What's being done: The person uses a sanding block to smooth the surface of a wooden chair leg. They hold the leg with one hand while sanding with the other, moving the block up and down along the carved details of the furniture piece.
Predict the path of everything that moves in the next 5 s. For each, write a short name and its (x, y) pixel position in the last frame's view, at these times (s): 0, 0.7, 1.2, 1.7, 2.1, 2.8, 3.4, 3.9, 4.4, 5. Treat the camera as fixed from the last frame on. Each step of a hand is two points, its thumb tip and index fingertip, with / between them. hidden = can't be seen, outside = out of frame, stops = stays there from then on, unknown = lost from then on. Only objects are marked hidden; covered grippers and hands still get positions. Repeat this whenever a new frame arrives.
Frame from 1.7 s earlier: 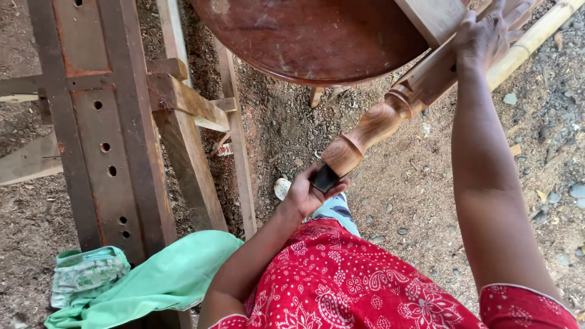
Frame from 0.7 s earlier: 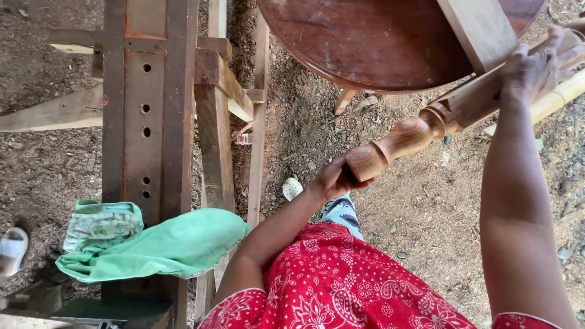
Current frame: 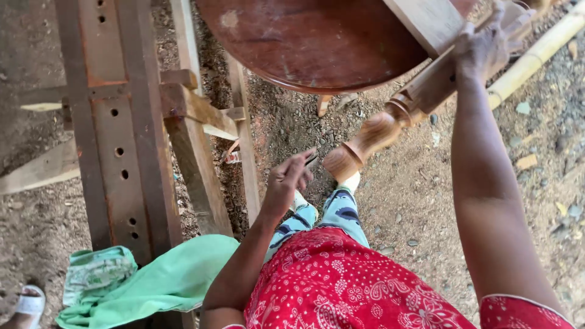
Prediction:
dark sanding block: (310, 160) (375, 128) (367, 124) (363, 126) (365, 115) (344, 138) (342, 131) (337, 142) (344, 132) (372, 138)
left hand: (304, 160)/(318, 156) (382, 141)/(384, 128) (373, 139)/(375, 124) (358, 144)/(375, 130) (366, 134)/(367, 127) (351, 146)/(356, 134) (349, 131)/(355, 129) (341, 146)/(349, 139) (348, 150)/(352, 139) (376, 152)/(383, 137)
right hand: (470, 28)/(501, 3) (443, 29)/outside (435, 29)/outside (435, 29)/outside (442, 30)/outside (446, 25)/outside (458, 31)/outside (457, 28)/outside (451, 18)/outside (443, 23)/(452, 21)

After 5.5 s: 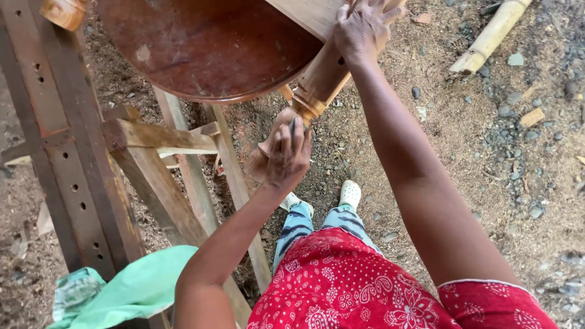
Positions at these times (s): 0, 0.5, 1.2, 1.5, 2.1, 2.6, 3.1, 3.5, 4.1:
dark sanding block: (292, 129) (285, 121) (276, 135) (285, 127) (280, 144) (279, 139) (275, 135) (284, 124) (245, 113)
left hand: (301, 144)/(307, 128) (297, 139)/(299, 123) (283, 151)/(290, 138) (296, 143)/(298, 126) (284, 157)/(294, 142) (287, 151)/(294, 137) (285, 149)/(290, 137) (291, 135)/(297, 121) (249, 112)/(251, 100)
right hand: (346, 6)/(356, 2) (335, 15)/outside (341, 9)/outside (341, 12)/outside (345, 13)/outside (347, 12)/outside (350, 11)/outside (354, 9)/outside (305, 13)/outside

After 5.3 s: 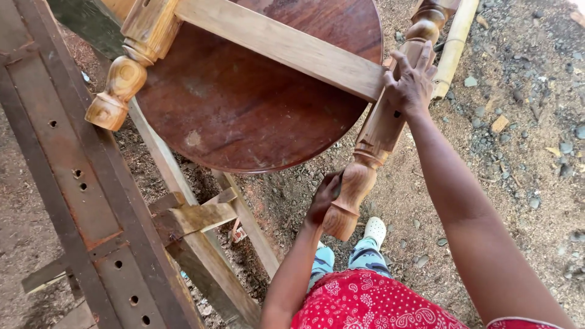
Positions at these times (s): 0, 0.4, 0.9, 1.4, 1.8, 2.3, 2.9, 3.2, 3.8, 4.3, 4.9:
dark sanding block: (338, 186) (338, 182) (336, 185) (335, 190) (331, 191) (326, 193) (325, 189) (329, 181) hidden hidden hidden
left hand: (339, 183)/(346, 173) (335, 169)/(348, 162) (331, 180)/(341, 176) (333, 175)/(345, 177) (334, 183)/(347, 182) (317, 192)/(326, 183) (321, 177)/(332, 172) (331, 172)/(338, 164) (333, 163)/(338, 156) (318, 169)/(319, 163) (358, 94)/(352, 79)
right hand: (387, 77)/(392, 54) (386, 75)/(391, 52) (387, 74)/(393, 52) (386, 77)/(392, 55) (370, 74)/(375, 53) (370, 76)/(374, 54) (370, 79)/(374, 57) (409, 74)/(433, 60) (360, 169)/(343, 162) (367, 162)/(340, 159) (369, 166)/(349, 162)

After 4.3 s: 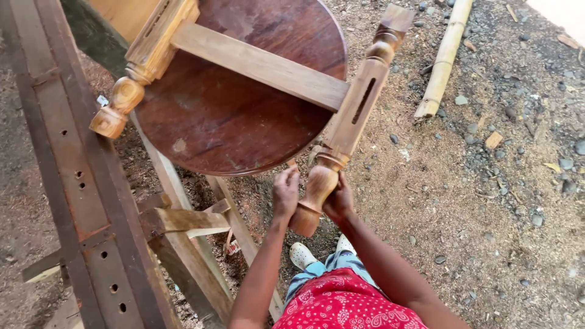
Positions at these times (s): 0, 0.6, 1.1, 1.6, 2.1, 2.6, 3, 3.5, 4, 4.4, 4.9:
left hand: (298, 175)/(300, 169) (334, 109)/(329, 95) (343, 104)/(330, 79) (342, 109)/(330, 84) (342, 110)/(330, 85) (343, 111)/(331, 86) (345, 113)/(333, 90) (347, 118)/(338, 92) stops
right hand: (344, 171)/(320, 167) (347, 176)/(329, 171) (346, 177)/(328, 173) (334, 207)/(315, 201) (344, 191)/(328, 185) (334, 185)/(319, 179) (342, 193)/(330, 187) (350, 192)/(335, 186) (355, 191)/(339, 187) (348, 208)/(336, 202) (346, 208)/(334, 200)

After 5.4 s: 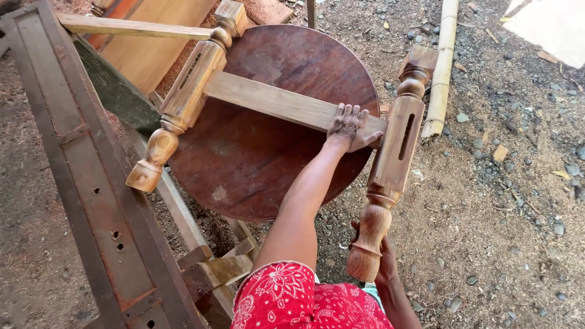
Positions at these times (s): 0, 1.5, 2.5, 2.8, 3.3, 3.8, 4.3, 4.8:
dark sanding block: hidden (375, 241) hidden hidden (349, 225) (353, 219) (368, 221) (384, 224)
right hand: (382, 226)/(365, 215) (384, 229)/(370, 220) (375, 215)/(360, 208) (375, 224)/(358, 216) (377, 209)/(368, 204) (379, 203)/(359, 202) (384, 203)/(369, 195) (394, 202)/(377, 196)

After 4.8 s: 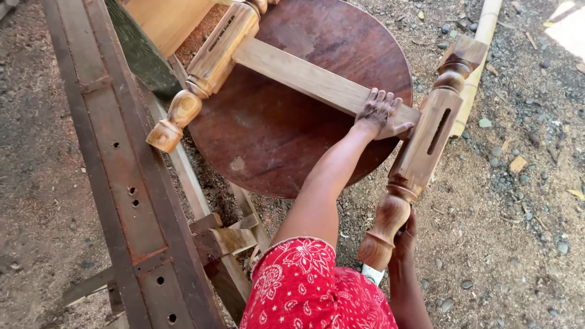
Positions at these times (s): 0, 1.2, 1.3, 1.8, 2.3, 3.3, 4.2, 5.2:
dark sanding block: (401, 228) (399, 233) (402, 226) (408, 215) (414, 210) (412, 213) (402, 222) hidden
right hand: (413, 207)/(397, 199) (411, 226)/(408, 223) (413, 215)/(409, 213) (412, 208)/(410, 209) (408, 199)/(408, 203) (404, 207)/(408, 211) (408, 213)/(405, 215) (406, 208)/(389, 204)

